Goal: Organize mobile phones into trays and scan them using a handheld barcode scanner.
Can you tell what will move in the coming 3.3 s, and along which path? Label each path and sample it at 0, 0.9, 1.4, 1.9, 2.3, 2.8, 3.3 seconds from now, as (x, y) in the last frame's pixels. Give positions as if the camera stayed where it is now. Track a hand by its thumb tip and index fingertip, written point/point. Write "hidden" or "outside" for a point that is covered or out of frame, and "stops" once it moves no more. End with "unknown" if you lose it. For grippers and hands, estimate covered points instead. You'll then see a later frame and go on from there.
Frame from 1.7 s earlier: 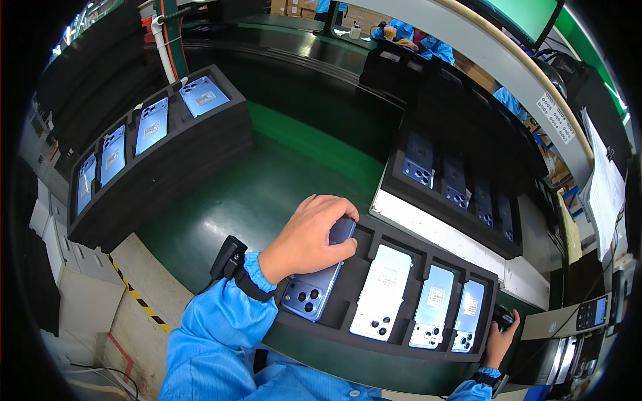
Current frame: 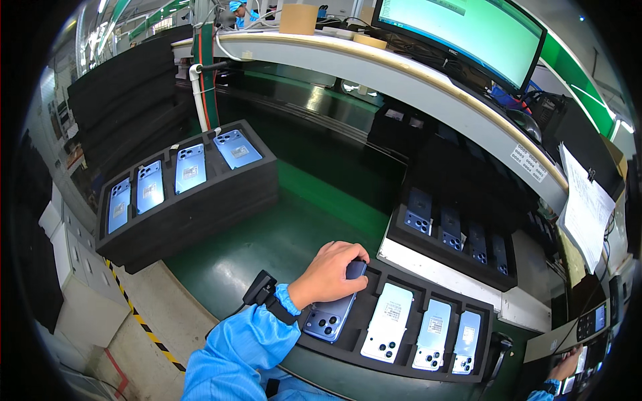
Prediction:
blue smartphone: (336, 303) (335, 302) (334, 299) (413, 209) (428, 206) stops
black foam phone tray: (401, 322) (401, 322) (406, 326) (476, 252) (469, 233) stops
black handheld barcode scanner: (500, 350) (500, 350) (500, 350) (493, 350) (488, 351) (482, 351) (488, 341)
small white label: hidden (352, 315) (349, 318) (418, 223) hidden hidden hidden
left hand: (362, 280)/(364, 262) (362, 277)/(367, 245) (310, 306)/(304, 263) (383, 216)/(379, 194) (402, 250)/(405, 227) (463, 319)/(470, 313) (427, 304)/(449, 306)
right hand: (582, 348)/(581, 343) (354, 335)/(363, 346) (467, 374)/(481, 375) (532, 290)/(532, 283) (499, 319)/(519, 309) (474, 359)/(497, 337) (482, 350)/(501, 326)

